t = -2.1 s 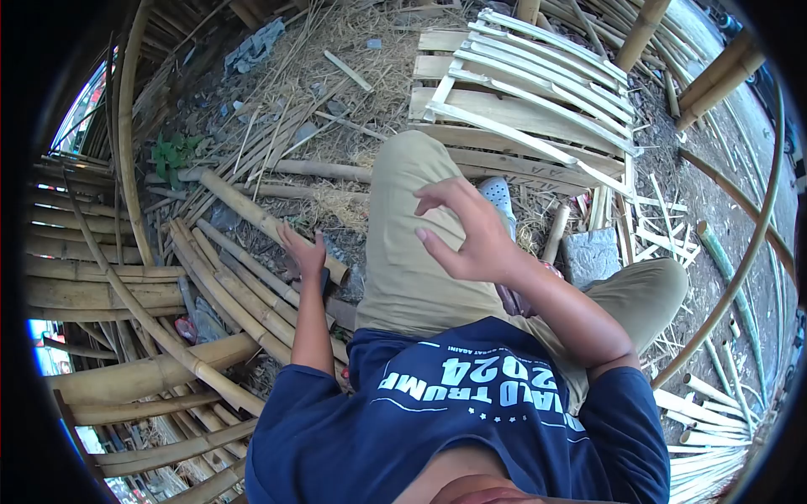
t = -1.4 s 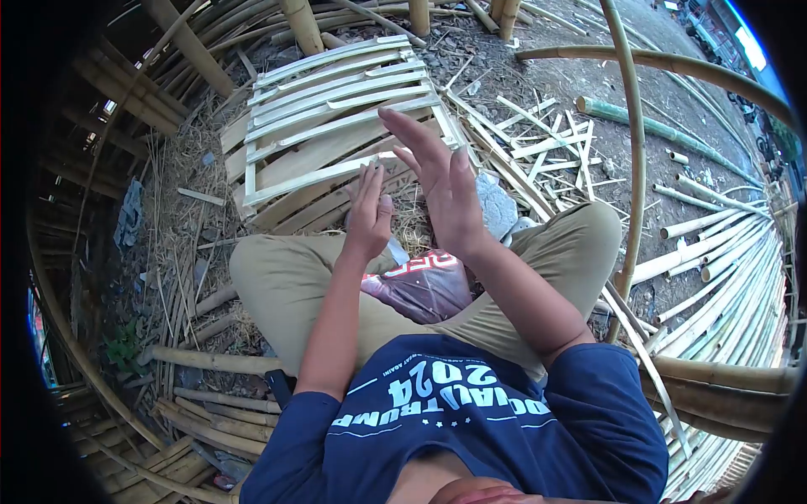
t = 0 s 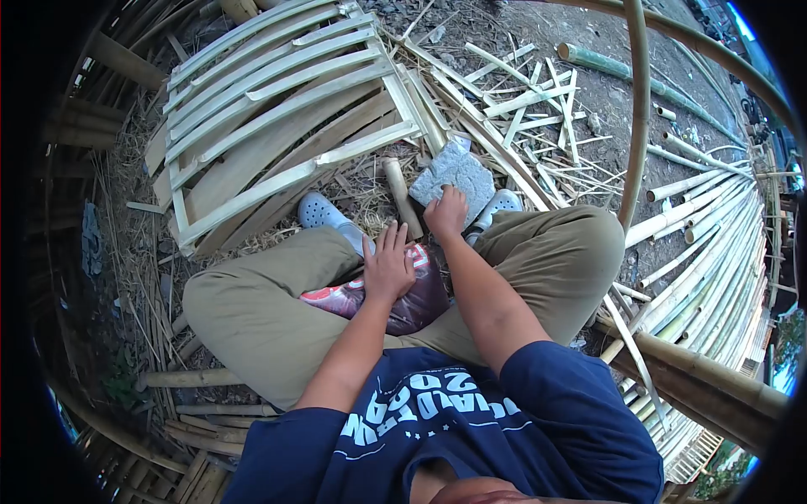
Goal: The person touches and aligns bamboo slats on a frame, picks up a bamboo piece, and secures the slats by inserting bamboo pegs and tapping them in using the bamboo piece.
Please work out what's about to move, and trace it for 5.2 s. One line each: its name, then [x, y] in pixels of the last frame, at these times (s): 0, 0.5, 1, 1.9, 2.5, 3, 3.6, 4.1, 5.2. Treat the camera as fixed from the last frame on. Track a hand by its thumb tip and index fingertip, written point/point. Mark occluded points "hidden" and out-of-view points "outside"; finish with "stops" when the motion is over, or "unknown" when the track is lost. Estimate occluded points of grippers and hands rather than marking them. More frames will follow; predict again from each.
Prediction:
right hand: [435, 199]/[443, 188] [426, 140]/[433, 136] [430, 138]/[431, 142] [443, 131]/[446, 132] [403, 150]/[412, 140] [405, 153]/[414, 142] [414, 144]/[432, 131] [418, 127]/[437, 117] [461, 122]/[474, 128]

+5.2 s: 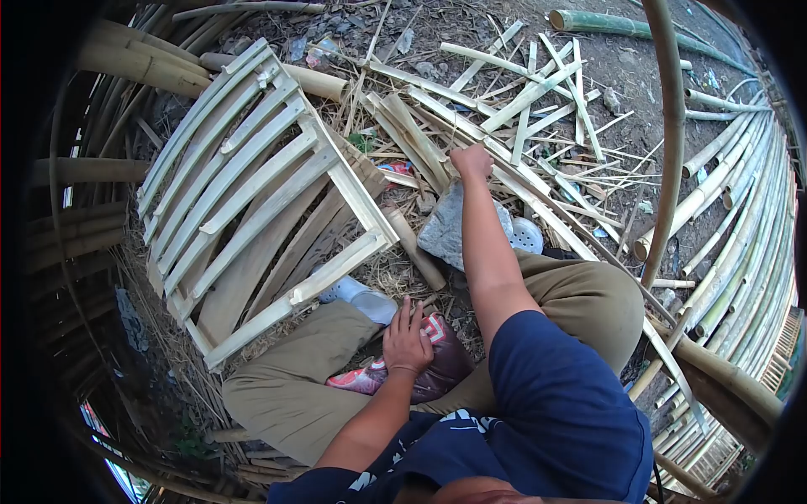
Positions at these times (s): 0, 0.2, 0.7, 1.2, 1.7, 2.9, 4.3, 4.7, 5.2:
flat bamboo slat with a node: [532, 96] [532, 96] [532, 96] [532, 96] [532, 96] [534, 93] [221, 279] [255, 248] [271, 228]
right hand: [456, 152]/[473, 153] [457, 152]/[481, 146] [467, 140]/[494, 132] [487, 146]/[524, 144] [504, 151]/[538, 146] [487, 116]/[484, 121] [353, 344]/[356, 335] [358, 275]/[326, 244] [357, 219]/[339, 181]

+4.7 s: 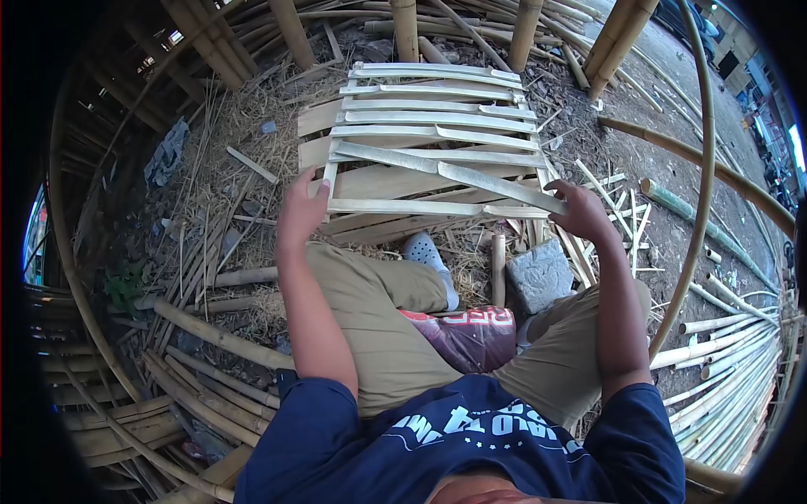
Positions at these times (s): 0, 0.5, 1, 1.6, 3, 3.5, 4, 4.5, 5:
left hand: [327, 185]/[313, 171] [335, 181]/[322, 159] [339, 180]/[325, 159] [339, 183]/[337, 174] [332, 179]/[329, 175] [333, 182]/[325, 174] [320, 181]/[317, 171] [318, 187]/[325, 174] [318, 184]/[323, 176]
right hand: [556, 214]/[550, 190] [549, 198]/[550, 175] [552, 189]/[561, 180] [548, 189]/[556, 173] [546, 190]/[557, 185] [544, 191]/[555, 181] [546, 190]/[550, 174] [544, 190]/[547, 176] [541, 180]/[545, 163]

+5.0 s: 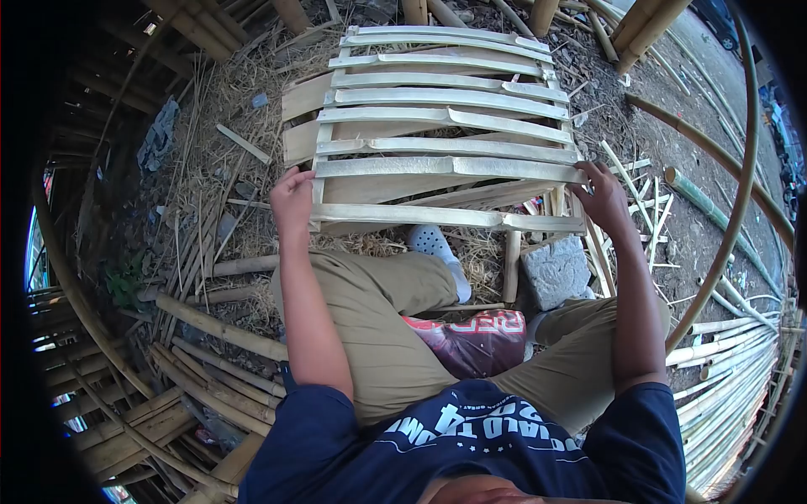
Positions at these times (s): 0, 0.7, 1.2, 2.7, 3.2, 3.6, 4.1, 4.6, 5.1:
flat bamboo slat with a node: [451, 165] [409, 175] [186, 198] [287, 233] stops
pale bamboo slat: [243, 144] [243, 144] [243, 144] [243, 144] [242, 142] [225, 163] [230, 235] [220, 245] [178, 83]
left hand: [305, 182]/[311, 171] [264, 193]/[263, 187] [222, 268]/[223, 264] [271, 167]/[275, 165] [260, 156]/[263, 155] [231, 178]/[234, 175] [247, 219]/[246, 212] [229, 266]/[232, 256] [212, 250]/[226, 221]
right hand: [573, 185]/[579, 163] [582, 172]/[589, 149] [548, 182]/[561, 146] [330, 224]/[325, 176] [331, 227]/[326, 179] [323, 229]/[326, 177] [416, 309]/[416, 236] [510, 302]/[514, 247] [544, 223]/[550, 166]

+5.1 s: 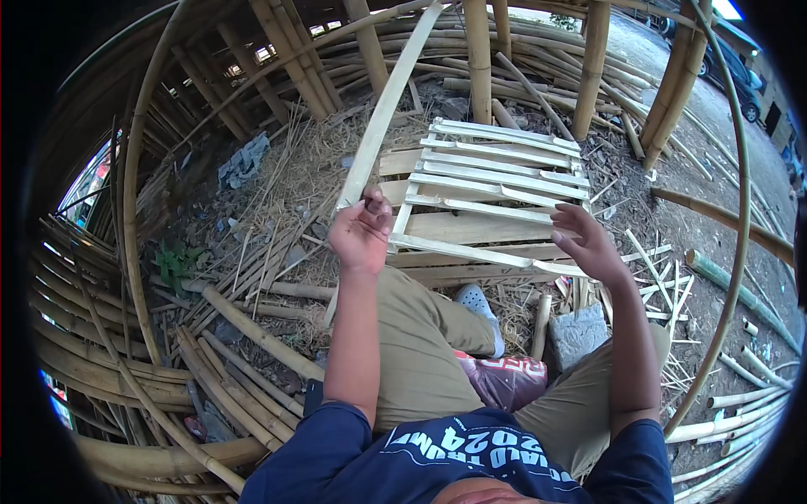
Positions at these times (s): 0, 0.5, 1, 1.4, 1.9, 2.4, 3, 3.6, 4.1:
pale bamboo slat: [385, 107] [601, 208] [598, 188] [549, 144] [505, 224] [494, 216] [513, 227] [528, 232] [531, 229]
left hand: [355, 204]/[370, 192] [577, 297]/[577, 247] [558, 285]/[568, 271] [532, 239]/[518, 206] [464, 230]/[456, 218] [493, 240]/[491, 222] [497, 243]/[496, 224] [563, 247]/[568, 231] [571, 250]/[577, 238]
right hand: [554, 236]/[560, 209] [581, 218]/[569, 224] [583, 216]/[570, 208] [592, 233]/[597, 211] [567, 256]/[568, 236] [560, 244]/[558, 227] [583, 228]/[585, 211] [620, 299]/[621, 295] [593, 273]/[587, 268]

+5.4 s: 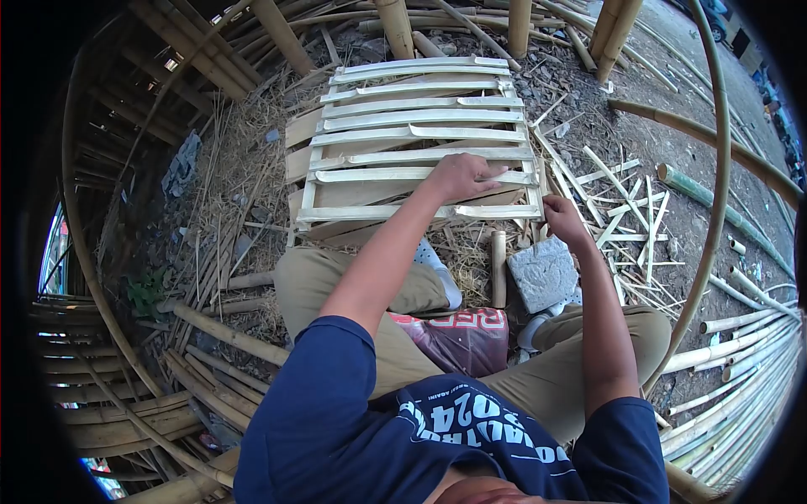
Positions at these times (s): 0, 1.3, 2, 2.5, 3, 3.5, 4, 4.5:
short thick bamboo tube: [498, 268] [498, 268] [496, 265] [495, 256] [561, 232] [625, 171] [567, 180] [566, 171]
right hand: [543, 205]/[533, 206] [503, 282]/[507, 293] [492, 287]/[499, 285] [490, 253]/[491, 267] [557, 244]/[550, 250] [623, 226]/[611, 192] [558, 190]/[557, 194] [560, 182]/[553, 182]

